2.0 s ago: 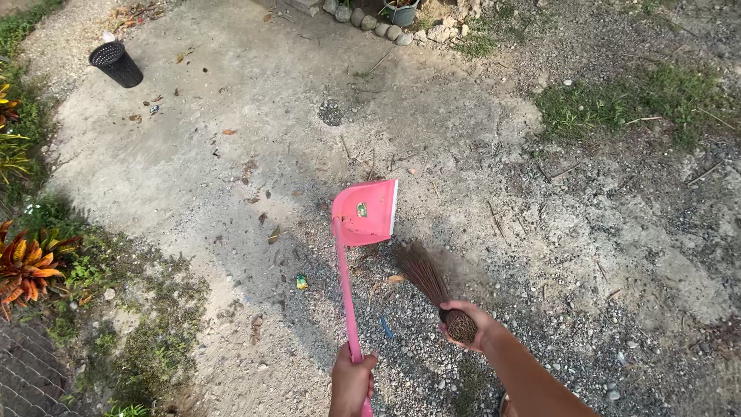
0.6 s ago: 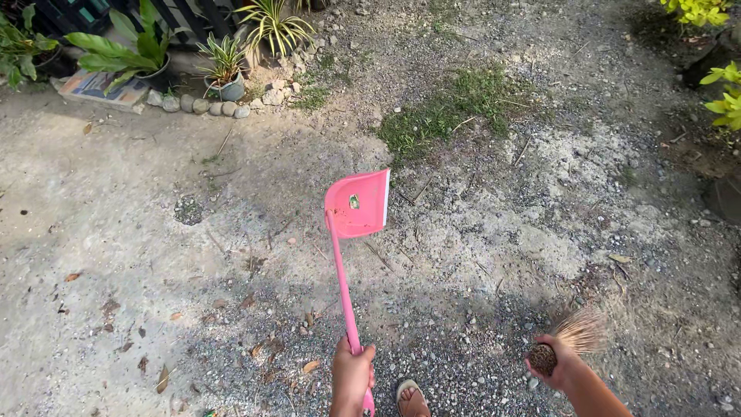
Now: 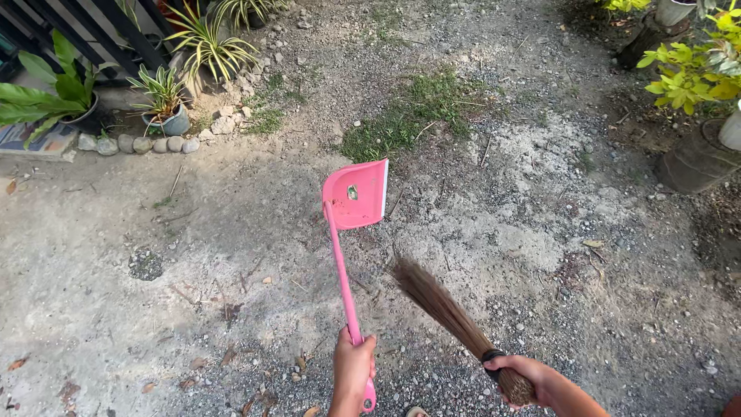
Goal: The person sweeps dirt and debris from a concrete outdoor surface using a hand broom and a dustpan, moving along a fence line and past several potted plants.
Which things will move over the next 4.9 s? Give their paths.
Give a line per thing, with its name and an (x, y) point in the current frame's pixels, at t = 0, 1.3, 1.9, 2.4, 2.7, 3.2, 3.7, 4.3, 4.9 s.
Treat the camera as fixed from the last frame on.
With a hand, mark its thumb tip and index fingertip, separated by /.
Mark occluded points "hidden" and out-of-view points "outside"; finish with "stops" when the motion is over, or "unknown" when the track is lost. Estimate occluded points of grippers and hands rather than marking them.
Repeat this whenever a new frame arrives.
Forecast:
pink long-handled dustpan: (348, 206) (467, 161) (525, 152) (494, 161) (489, 157) (448, 137) (403, 137) (402, 135) (409, 140)
brown stick hand broom: (460, 326) (578, 286) (703, 292) (599, 269) (689, 260) (521, 239) (496, 194) (533, 151) (490, 173)
left hand: (373, 336)/(366, 337) (497, 275)/(490, 277) (542, 264)/(532, 267) (519, 266)/(509, 267) (510, 253)/(501, 254) (474, 216)/(466, 219) (445, 215)/(437, 220) (466, 196)/(458, 202) (485, 188)/(478, 195)
right hand: (488, 363)/(496, 372) (558, 288)/(559, 298) (675, 297)/(674, 308) (647, 300)/(644, 316) (670, 270)/(671, 285) (552, 264)/(559, 277) (493, 214)/(499, 223) (542, 168)/(549, 177) (528, 175)/(531, 182)

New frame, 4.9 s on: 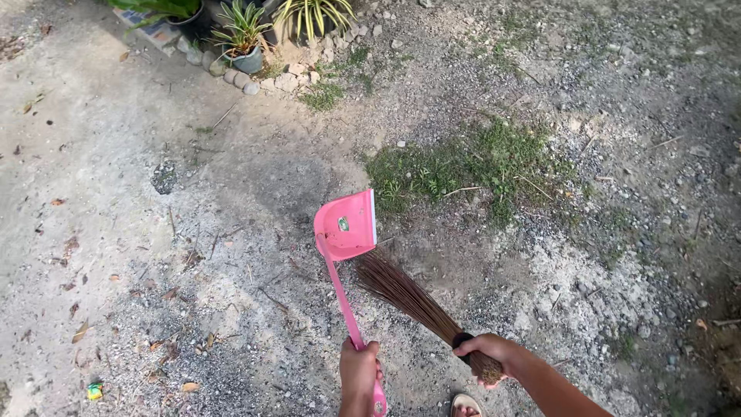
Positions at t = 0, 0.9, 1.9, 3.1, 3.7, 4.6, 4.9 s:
pink long-handled dustpan: (339, 235) (236, 207) (245, 183) (277, 159) (289, 131) (204, 134) (203, 137)
brown stick hand broom: (428, 315) (344, 266) (437, 194) (382, 196) (461, 151) (344, 154) (315, 142)
left hand: (375, 345)/(369, 344) (293, 285)/(286, 289) (311, 251)/(303, 254) (342, 224)/(335, 230) (340, 195)/(335, 201) (265, 188)/(259, 200) (264, 179)/(260, 191)
right hand: (459, 353)/(467, 356) (373, 282)/(385, 293) (440, 215)/(450, 223) (385, 209)/(393, 220) (449, 161)/(457, 172) (343, 166)/(352, 173) (339, 147)/(348, 159)

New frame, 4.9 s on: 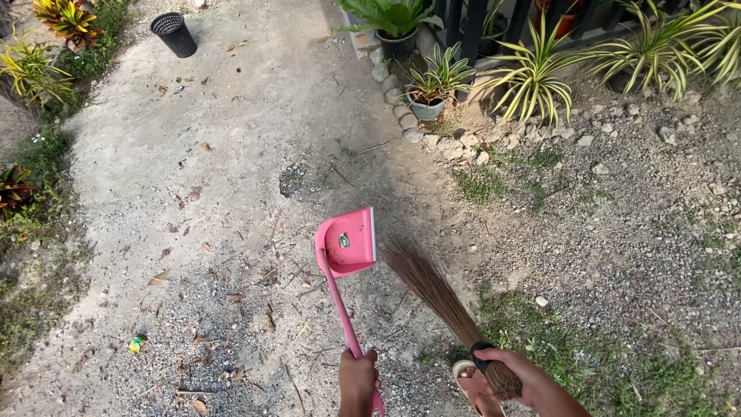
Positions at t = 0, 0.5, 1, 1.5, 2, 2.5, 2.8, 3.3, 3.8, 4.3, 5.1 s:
pink long-handled dustpan: (340, 251) (345, 226) (353, 208) (351, 198) (362, 173) (390, 140) (411, 139) (435, 109) (450, 104) (432, 108) (422, 90)
brown stick hand broom: (454, 316) (442, 281) (548, 247) (476, 235) (475, 224) (541, 213) (552, 210) (546, 167) (556, 173) (519, 158) (477, 164)
left hand: (375, 353)/(362, 350) (392, 321)/(382, 325) (408, 299)/(395, 303) (406, 288)/(393, 292) (401, 262)/(388, 264) (411, 228)/(398, 230) (433, 224)/(417, 225) (468, 183)/(452, 189) (484, 179)/(469, 184) (478, 179)/(461, 186) (459, 151)/(445, 159)
right hand: (481, 353)/(482, 369) (449, 294)/(455, 305) (530, 255)/(533, 263) (501, 254)/(507, 270) (476, 234)/(479, 250) (554, 224)/(547, 240) (537, 199)/(535, 209) (580, 190)/(570, 194) (568, 185)/(564, 188) (515, 171)/(520, 181) (496, 173)/(499, 186)

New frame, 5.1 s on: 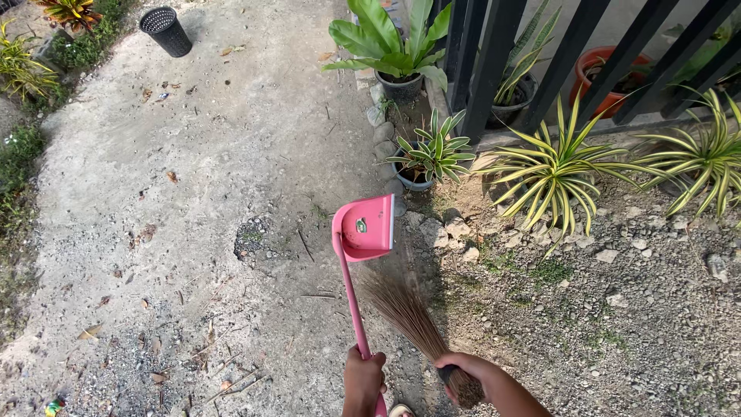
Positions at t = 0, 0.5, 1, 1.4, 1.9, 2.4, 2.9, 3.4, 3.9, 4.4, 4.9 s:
pink long-handled dustpan: (358, 236) (358, 223) (360, 230) (341, 243) (337, 245) (359, 235) (395, 231) (394, 230) (367, 257) (346, 264) (336, 273)
brown stick hand broom: (424, 336) (531, 268) (538, 263) (466, 293) (473, 287) (492, 262) (545, 262) (548, 267) (455, 293) (472, 279) (463, 291)
left hand: (382, 354)/(368, 349) (390, 345)/(376, 340) (422, 329)/(408, 330) (414, 338)/(400, 343) (418, 337)/(401, 341) (429, 321)/(415, 325) (446, 313)/(431, 316) (442, 313)/(426, 317) (424, 334)/(408, 340) (411, 339)/(397, 346) (405, 344)/(390, 350)
right hand: (442, 366)/(447, 375) (512, 295)/(518, 280) (566, 297)/(562, 265) (503, 318)/(491, 305) (499, 304)/(507, 313) (494, 277)/(500, 285) (541, 274)/(548, 283) (561, 286)/(569, 298) (473, 293)/(477, 304) (482, 293)/(492, 297) (456, 285)/(460, 299)

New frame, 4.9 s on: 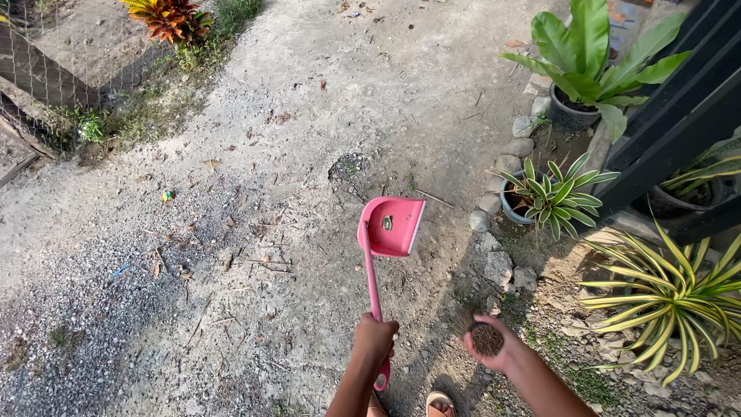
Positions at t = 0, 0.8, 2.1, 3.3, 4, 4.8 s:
pink long-handled dustpan: (383, 234) (279, 239) (234, 295) (175, 407) outside outside
brown stick hand broom: (478, 328) (374, 250) (398, 246) (310, 414) outside (293, 325)
left hand: (396, 326)/(383, 321) (298, 325)/(287, 326) (304, 362)/(296, 367) outside outside outside
right hand: (476, 317)/(471, 333) (384, 255)/(384, 271) (403, 262)/(413, 269) (316, 396)/(331, 403) outside (295, 321)/(306, 331)

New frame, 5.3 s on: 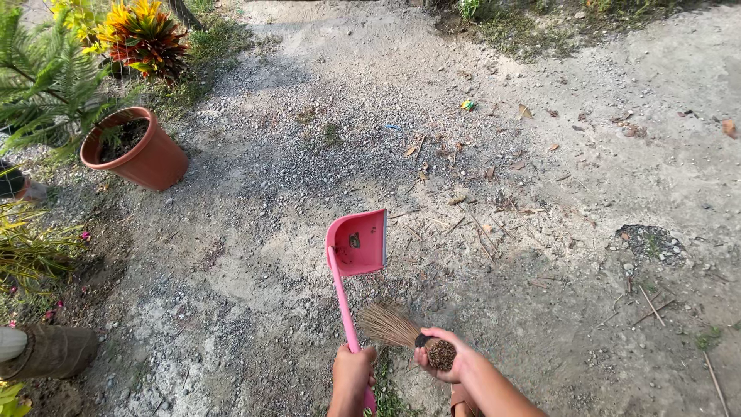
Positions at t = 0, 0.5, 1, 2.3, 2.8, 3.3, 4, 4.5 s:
pink long-handled dustpan: (351, 250) (346, 223) (332, 205) (285, 182) (287, 172) (284, 166) (282, 141) (261, 128)
brown stick hand broom: (408, 336) (525, 288) (396, 284) (335, 247) (426, 236) (316, 236) (395, 196) (377, 184)
left hand: (372, 350)/(363, 350) (371, 316)/(363, 318) (350, 293)/(343, 291) (299, 252)/(294, 256) (296, 242)/(294, 246) (299, 236)/(293, 240) (296, 205)/(291, 208) (259, 193)/(257, 195)
right hand: (424, 329)/(421, 346) (507, 300)/(506, 309) (407, 283)/(406, 298) (339, 255)/(340, 266) (432, 236)/(432, 250) (327, 237)/(327, 250) (391, 203)/(392, 212) (384, 182)/(383, 196)

